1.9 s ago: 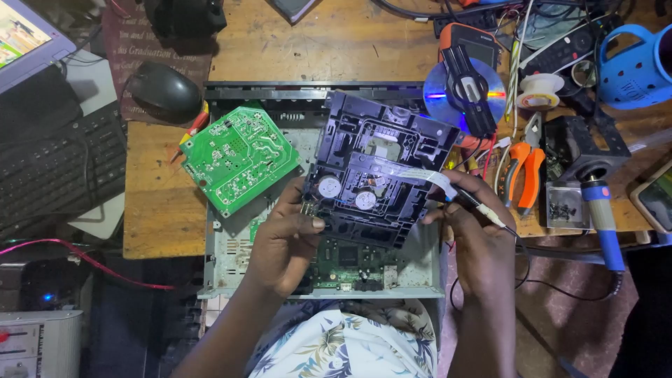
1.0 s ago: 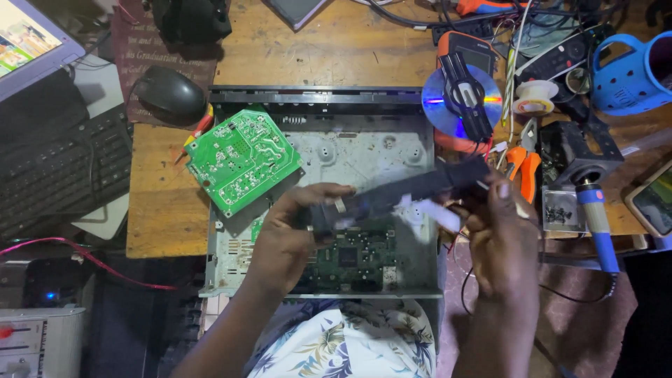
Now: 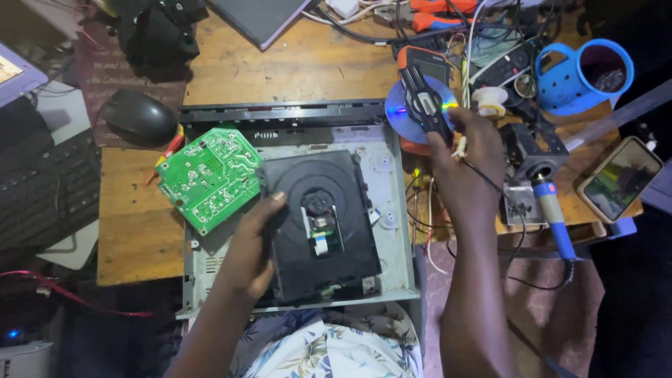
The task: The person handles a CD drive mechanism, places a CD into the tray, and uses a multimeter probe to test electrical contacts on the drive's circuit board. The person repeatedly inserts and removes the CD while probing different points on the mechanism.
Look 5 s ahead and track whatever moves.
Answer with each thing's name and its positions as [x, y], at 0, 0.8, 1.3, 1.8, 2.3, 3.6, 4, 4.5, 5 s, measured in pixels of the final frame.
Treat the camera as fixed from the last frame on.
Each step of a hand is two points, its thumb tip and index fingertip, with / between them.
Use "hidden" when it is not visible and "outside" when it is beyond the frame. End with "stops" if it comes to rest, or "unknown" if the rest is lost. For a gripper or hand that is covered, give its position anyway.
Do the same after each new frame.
CD with white and yellow label: [420, 109] [420, 109] [420, 109] [427, 105] [324, 206] [318, 204] [331, 208] stops
black disc clamp bar: [425, 104] [377, 150] [348, 164] [348, 164] [348, 164] [363, 168] [346, 184] [317, 206] [316, 206]
black multimeter probe: [461, 145] [435, 185] [443, 187] [457, 151] [390, 205] hidden [410, 195] [372, 188] [372, 189]
left hand: [283, 198]/[298, 195] [285, 196]/[296, 192] [285, 200]/[293, 190] [284, 200]/[293, 193] [284, 202]/[295, 195] [291, 213]/[289, 189] [302, 231]/[292, 188] [300, 234]/[302, 195] [299, 236]/[299, 193]
right hand: [433, 137]/[451, 114] [407, 181]/[411, 161] [422, 172]/[420, 160] [438, 135]/[434, 126] [363, 200]/[366, 173] [377, 191]/[379, 145] [376, 206]/[381, 172] [354, 227]/[348, 207] [353, 227]/[349, 210]

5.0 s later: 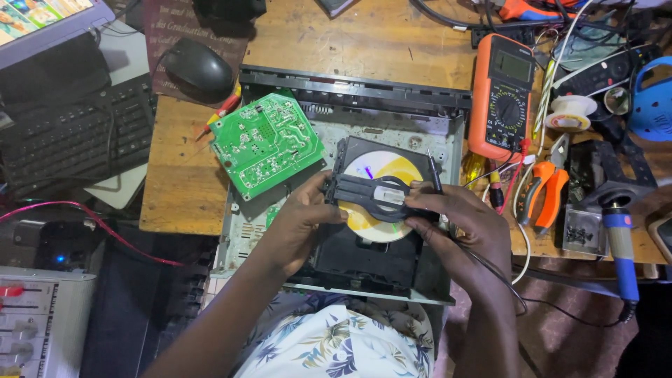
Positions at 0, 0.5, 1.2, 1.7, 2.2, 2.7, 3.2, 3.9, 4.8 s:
black multimeter probe: [437, 185] [431, 184] [422, 194] [411, 197] [403, 213] [393, 215] [390, 216] [507, 179] [446, 209]
left hand: [346, 220]/[350, 175] [347, 220]/[353, 175] [349, 221]/[354, 185] [350, 222]/[357, 184] [349, 222]/[356, 183] [357, 214]/[357, 178] [348, 214]/[358, 181] [334, 185]/[327, 172] [334, 192]/[325, 169]
right hand: [407, 221]/[408, 203] [407, 223]/[406, 207] [412, 229]/[404, 219] [419, 227]/[400, 223] [433, 246]/[397, 229] [411, 237]/[389, 229] [406, 245]/[389, 230] [474, 204]/[477, 184] [421, 216]/[430, 185]

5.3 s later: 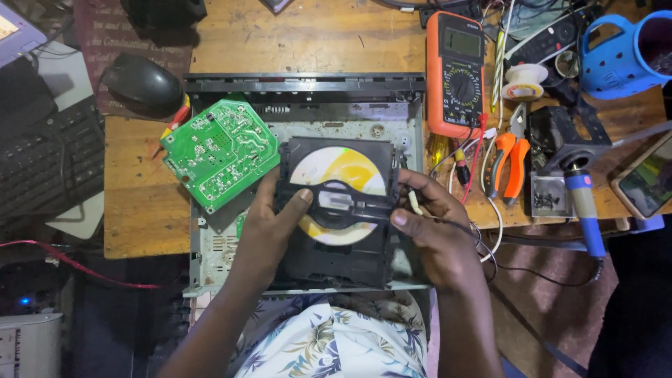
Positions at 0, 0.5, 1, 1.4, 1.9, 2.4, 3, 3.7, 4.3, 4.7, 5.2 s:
CD with white and yellow label: [337, 196] [343, 164] [345, 161] [343, 162] [343, 162] [343, 161] [338, 163] [338, 163] [334, 162] [326, 160] [330, 194]
left hand: [304, 191]/[288, 164] [386, 215]/[393, 189] [382, 214]/[387, 186] [378, 211]/[385, 183] [381, 212]/[387, 185] [380, 208]/[386, 183] [376, 215]/[386, 187] [363, 212]/[386, 189] [370, 211]/[381, 186] [380, 210]/[374, 185] [287, 178]/[281, 147]
right hand: [392, 215]/[395, 173] [395, 213]/[399, 178] [398, 210]/[400, 176] [397, 207]/[397, 174] [395, 209]/[398, 175] [393, 209]/[396, 180] [391, 211]/[394, 183] [388, 212]/[394, 185] [385, 215]/[391, 187] [382, 214]/[385, 183] [383, 215]/[386, 183]

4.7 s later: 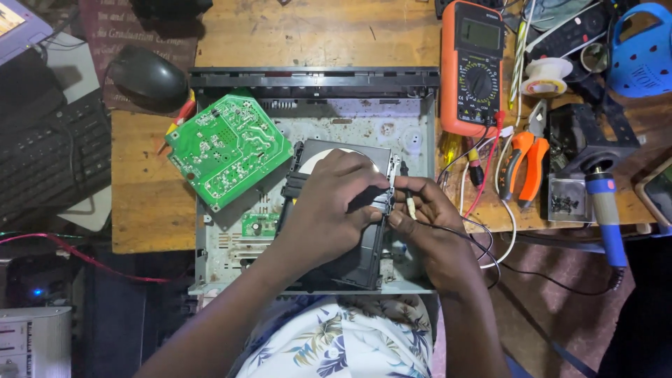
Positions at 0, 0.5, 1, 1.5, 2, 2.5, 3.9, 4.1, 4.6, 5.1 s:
black CD drive mechanism: [336, 213] [337, 213] [351, 207] [380, 211] [384, 211] [376, 213] [379, 214] [372, 214] [377, 212] [369, 211]
CD with white and yellow label: [334, 159] [337, 194] [357, 192] [388, 201] [391, 199] [382, 200] [383, 197] [376, 196] [380, 193] [373, 192]
black disc clamp bar: [336, 192] [340, 196] [360, 196] [389, 206] [393, 205] [383, 203] [383, 198] [376, 198] [380, 195] [373, 192]
black multimeter probe: [410, 203] [412, 202] [422, 200] [462, 209] [465, 208] [457, 206] [455, 203] [449, 202] [452, 199] [461, 210]
left hand: [388, 213]/[383, 186] [293, 178]/[288, 144] [316, 211]/[300, 144] [340, 217]/[328, 147] [346, 213]/[333, 152] [335, 202]/[327, 159] [351, 227]/[328, 160] [363, 239]/[326, 157] [361, 243]/[324, 155] [326, 210]/[322, 159]
right hand: [391, 216]/[394, 183] [392, 217]/[396, 183] [410, 222]/[406, 178] [444, 234]/[446, 180] [446, 228]/[459, 181] [435, 227]/[447, 181] [435, 213]/[446, 180] [429, 214]/[440, 179] [432, 208]/[442, 176] [447, 203]/[441, 182]

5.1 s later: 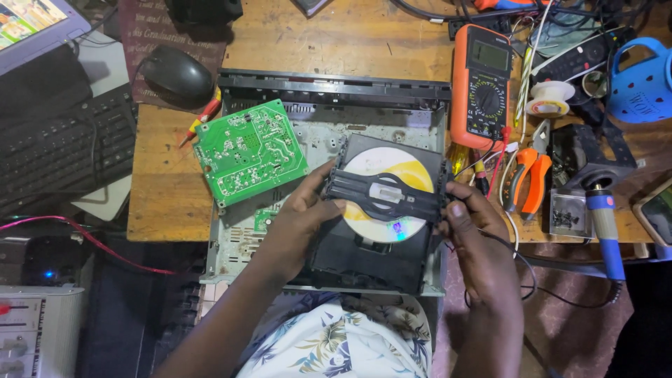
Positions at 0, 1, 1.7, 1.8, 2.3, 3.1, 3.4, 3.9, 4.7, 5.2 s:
black CD drive mechanism: [380, 212] [398, 169] [340, 196] [349, 196] [372, 180] [377, 179] [380, 185] [379, 186] [374, 183] [368, 182]
CD with white and yellow label: [385, 194] [403, 175] hidden hidden hidden hidden hidden hidden hidden hidden
black disc clamp bar: [385, 194] [379, 179] hidden hidden hidden hidden hidden hidden hidden hidden
black multimeter probe: [469, 215] [491, 240] [415, 212] [419, 210] [438, 203] [428, 203] [426, 204] [426, 203] [429, 203] [431, 203]
left hand: [340, 207]/[338, 161] [327, 158]/[370, 164] [318, 160]/[354, 173] [316, 161]/[353, 172] [309, 212]/[323, 173] [318, 221]/[335, 177] [322, 232]/[337, 177] [321, 232]/[336, 180] [313, 227]/[331, 176] [303, 216]/[329, 171]
right hand: [455, 208]/[449, 190] [443, 221]/[484, 214] [392, 215]/[395, 184] [398, 210]/[404, 186] [419, 202]/[424, 186] [415, 195]/[416, 178] [415, 193]/[415, 177] [417, 195]/[415, 177] [417, 197]/[418, 184] [419, 197]/[418, 186]

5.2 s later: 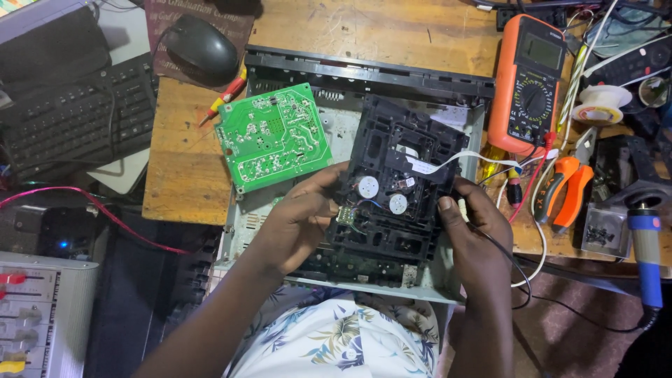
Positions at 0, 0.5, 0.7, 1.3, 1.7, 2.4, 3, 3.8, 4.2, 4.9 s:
left hand: [326, 212]/[356, 166] [325, 212]/[348, 173] [319, 212]/[344, 176] [319, 210]/[348, 170] [321, 209]/[346, 169] [320, 208]/[347, 169] [346, 225]/[341, 168] [343, 229]/[342, 171] [344, 227]/[344, 171] [348, 217]/[352, 166]
right hand: [449, 201]/[449, 189] [450, 204]/[448, 191] [455, 202]/[452, 190] [456, 201]/[456, 184] [451, 197]/[452, 175] stops

